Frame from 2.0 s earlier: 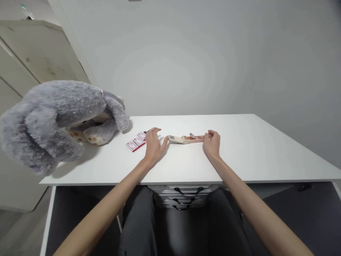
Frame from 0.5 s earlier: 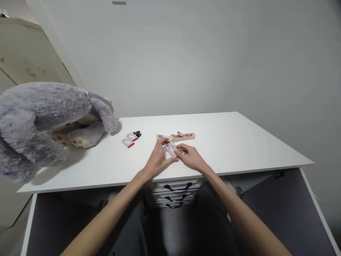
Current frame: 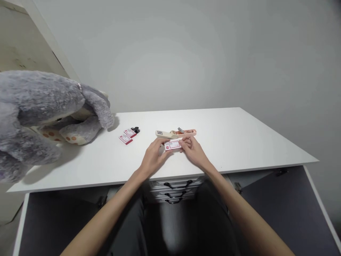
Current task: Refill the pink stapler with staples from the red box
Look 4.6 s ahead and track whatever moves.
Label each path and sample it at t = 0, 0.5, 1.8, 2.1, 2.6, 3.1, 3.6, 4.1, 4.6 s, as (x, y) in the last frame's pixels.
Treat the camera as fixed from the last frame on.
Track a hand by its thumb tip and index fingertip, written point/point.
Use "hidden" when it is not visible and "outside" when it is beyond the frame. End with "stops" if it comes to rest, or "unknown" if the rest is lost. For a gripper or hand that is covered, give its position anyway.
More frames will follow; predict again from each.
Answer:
red and white staple box: (173, 145) (171, 147) (177, 142) (177, 143) (175, 146) (146, 147) (123, 147) stops
small strip of metal staples: hidden hidden (171, 152) (171, 152) (171, 152) (171, 152) (171, 152) (171, 153) (175, 142)
left hand: (172, 151)/(171, 142) (173, 153)/(169, 140) (167, 147)/(167, 141) (167, 147)/(167, 145) (172, 150)/(170, 151) (138, 142)/(138, 150) (117, 142)/(113, 140) (154, 134)/(154, 129) (160, 130)/(159, 128)
right hand: (180, 141)/(180, 142) (177, 144)/(176, 145) (182, 139)/(182, 139) (183, 138)/(184, 139) (180, 141)/(179, 139) (176, 147)/(176, 148) (176, 150)/(174, 149) (171, 153)/(170, 152) (176, 143)/(175, 142)

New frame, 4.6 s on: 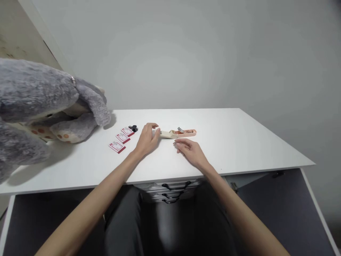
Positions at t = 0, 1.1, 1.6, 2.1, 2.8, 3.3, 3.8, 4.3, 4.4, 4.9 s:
small strip of metal staples: (175, 143) hidden hidden (183, 131) (179, 133) (180, 133) (179, 133) (180, 133) (180, 133) hidden
right hand: (176, 144)/(175, 143) (199, 118)/(197, 120) (200, 119)/(195, 121) (184, 129)/(183, 129) (180, 134)/(178, 133) (180, 134)/(177, 133) (179, 134)/(177, 133) (179, 134)/(177, 134) (179, 134)/(178, 133) (193, 128)/(190, 130)

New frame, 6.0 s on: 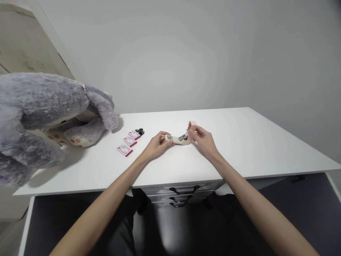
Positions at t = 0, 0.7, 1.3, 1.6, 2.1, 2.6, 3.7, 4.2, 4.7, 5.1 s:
pink and cream stapler: (182, 138) (183, 138) (181, 138) (183, 137) (189, 137) (190, 141) stops
red and white staple box: (125, 150) (125, 150) (125, 150) (125, 150) (125, 150) hidden hidden (162, 151) (173, 145) (176, 142)
red and white staple box: (130, 141) (130, 141) (130, 141) (130, 141) (130, 141) hidden hidden (172, 149) (181, 144) (183, 143)
red and white staple box: (134, 134) (134, 134) (134, 134) (134, 134) (134, 134) (135, 137) (183, 149) (186, 152) stops
left hand: (173, 142)/(170, 136) (174, 143)/(173, 138) (175, 144)/(174, 139) (174, 143)/(173, 133) (151, 145)/(151, 137) (140, 147)/(137, 136) (178, 161)/(184, 148) (173, 156)/(169, 137) (182, 152)/(178, 131) (189, 152)/(182, 123)
right hand: (189, 130)/(187, 129) (184, 136)/(184, 127) (180, 140)/(178, 131) (182, 139)/(181, 131) (189, 140)/(187, 132) (189, 153)/(188, 136) (209, 145)/(209, 137) stops

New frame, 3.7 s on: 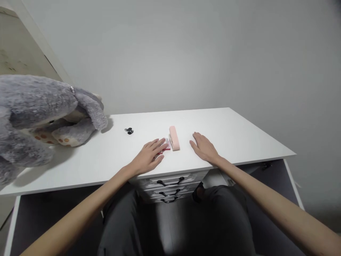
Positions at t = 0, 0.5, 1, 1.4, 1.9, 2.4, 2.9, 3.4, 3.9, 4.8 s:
red and white staple box: hidden (149, 148) (159, 143) (161, 140) (168, 138) (167, 141) stops
red and white staple box: hidden (158, 146) (166, 141) (168, 140) (169, 143) (168, 147) stops
small black clip: (129, 131) (129, 131) (129, 131) (129, 131) (129, 131) (133, 130) (144, 132) (164, 133) (166, 134) (166, 136)
left hand: (163, 156)/(168, 144) (158, 152)/(155, 136) (166, 148)/(163, 130) (172, 148)/(165, 122) (177, 152)/(175, 120) (143, 133)/(136, 124) (143, 137)/(143, 130) (157, 139)/(165, 132) (157, 140)/(167, 132) (135, 140)/(137, 134)
right hand: (191, 142)/(192, 135) (192, 141)/(192, 135) (192, 141)/(192, 135) (192, 140)/(192, 135) (192, 140)/(192, 135) (192, 140)/(193, 135) (192, 141)/(192, 135) (192, 141)/(192, 135) (193, 141)/(192, 135) (188, 134)/(188, 127)

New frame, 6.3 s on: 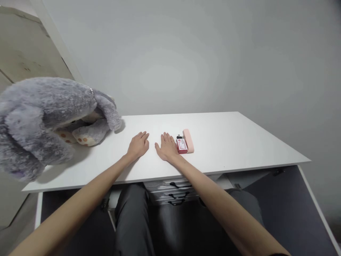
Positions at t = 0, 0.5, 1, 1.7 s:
pink and cream stapler: (189, 141) (196, 140) (211, 138) (239, 137)
red and white staple box: (182, 144) (190, 143) (206, 141) (234, 141)
red and white staple box: (182, 150) (191, 149) (207, 147) (235, 146)
red and white staple box: (183, 153) (191, 151) (208, 149) (235, 149)
small black clip: (180, 137) (184, 136) (199, 135) (224, 135)
right hand: (156, 143)/(163, 135) (165, 141)/(172, 133) (181, 138)/(187, 132) (205, 137)/(209, 131)

